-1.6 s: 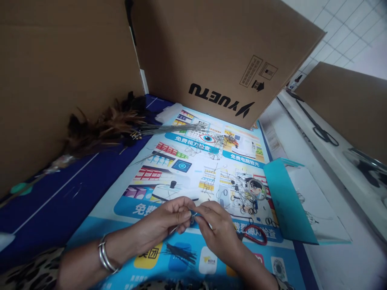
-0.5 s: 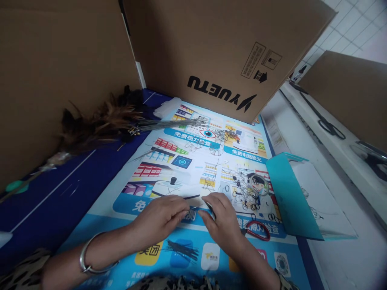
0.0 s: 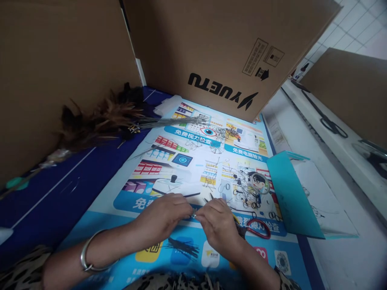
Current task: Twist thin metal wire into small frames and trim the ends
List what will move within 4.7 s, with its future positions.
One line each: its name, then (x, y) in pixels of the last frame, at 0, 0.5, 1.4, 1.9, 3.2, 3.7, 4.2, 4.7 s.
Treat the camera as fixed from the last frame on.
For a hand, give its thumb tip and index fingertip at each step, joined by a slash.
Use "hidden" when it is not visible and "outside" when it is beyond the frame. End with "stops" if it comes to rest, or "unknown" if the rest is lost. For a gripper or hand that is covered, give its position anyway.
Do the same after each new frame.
left hand: (186, 214)/(186, 223) (180, 209)/(186, 217) (190, 213)/(187, 223) (191, 215)/(185, 226) (190, 216)/(181, 226) (191, 217)/(183, 227) stops
right hand: (200, 215)/(196, 219) (201, 212)/(198, 219) (195, 212)/(193, 209) (195, 211)/(195, 215) (197, 210)/(196, 218) (199, 210)/(196, 211) (199, 213)/(199, 213) (201, 208)/(202, 211)

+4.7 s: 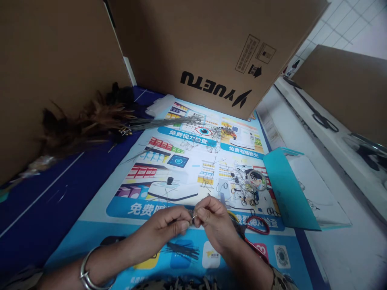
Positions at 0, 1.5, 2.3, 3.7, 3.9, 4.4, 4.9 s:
thin metal wire piece: (193, 217) (152, 195) (166, 192) (166, 187) (172, 183) (169, 181) (175, 184)
left hand: (190, 221)/(188, 230) (142, 196)/(146, 201) (160, 202)/(168, 203) (157, 189)/(160, 192) (160, 187)/(162, 193) (159, 185)/(164, 186) (169, 190)/(173, 187)
right hand: (200, 209)/(200, 212) (187, 219)/(182, 220) (186, 221)/(183, 223) (187, 224)/(184, 225) (186, 224)/(184, 225) stops

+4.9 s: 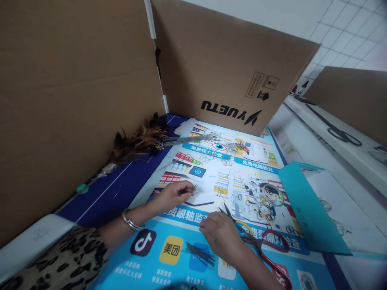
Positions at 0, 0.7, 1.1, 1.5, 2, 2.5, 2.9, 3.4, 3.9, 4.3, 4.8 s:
thin metal wire piece: (195, 189) (189, 193) (187, 191) (186, 192) (189, 194) (189, 199) (191, 207) (194, 206) (194, 211) (192, 213) (194, 203)
left hand: (190, 194)/(193, 192) (192, 201)/(194, 191) (187, 197)/(192, 187) (183, 187)/(188, 188) (188, 197)/(196, 194) (190, 201)/(190, 209) (191, 210)/(191, 219) (196, 211)/(193, 221) (191, 216)/(185, 226) (191, 221)/(186, 233) (189, 203)/(192, 209)
right hand: (202, 228)/(202, 230) (191, 203)/(189, 198) (190, 192)/(188, 192) (192, 195)/(189, 195) (192, 194)/(191, 199) (192, 199)/(192, 205) (192, 208)/(191, 207) (195, 203)/(197, 210) (196, 207)/(194, 205) (193, 210)/(196, 209) (199, 203)/(197, 200)

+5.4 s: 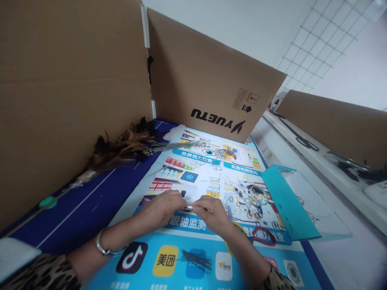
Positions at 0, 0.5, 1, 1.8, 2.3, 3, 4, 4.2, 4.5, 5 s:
right hand: (193, 207)/(191, 213) (194, 205)/(192, 212) (193, 207)/(192, 214) (191, 210)/(190, 200) (196, 207)/(190, 207) (194, 212)/(189, 213) (192, 208)/(192, 216) (191, 209)/(191, 216) (190, 208)/(188, 214) (189, 211)/(187, 218)

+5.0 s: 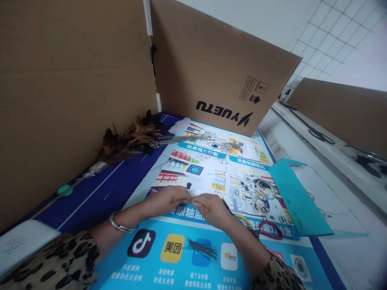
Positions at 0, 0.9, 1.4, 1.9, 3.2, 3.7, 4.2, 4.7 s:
left hand: (187, 200)/(190, 204) (191, 195)/(188, 202) (194, 203)/(192, 209) (194, 203)/(193, 210) (190, 200)/(186, 207) (191, 200)/(193, 206) (190, 198)/(191, 203) (191, 196)/(192, 202)
right hand: (195, 202)/(193, 210) (205, 189)/(201, 200) (202, 194)/(201, 207) (201, 194)/(203, 208) (202, 192)/(203, 204) stops

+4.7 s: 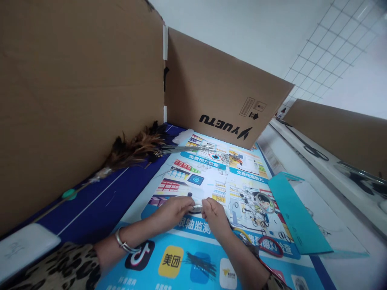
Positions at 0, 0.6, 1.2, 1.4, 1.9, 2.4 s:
thin metal wire piece: (198, 207) (189, 192) (187, 193) (186, 194) (184, 192) (190, 193)
left hand: (192, 206)/(193, 213) (182, 195)/(185, 197) (179, 194)/(182, 194) (179, 193)/(182, 194) (179, 186)/(184, 185) (184, 193)/(190, 191)
right hand: (205, 201)/(204, 214) (204, 199)/(202, 210) (200, 203)/(201, 214) (200, 205)/(201, 215) (196, 210)/(199, 219) (193, 213)/(197, 219)

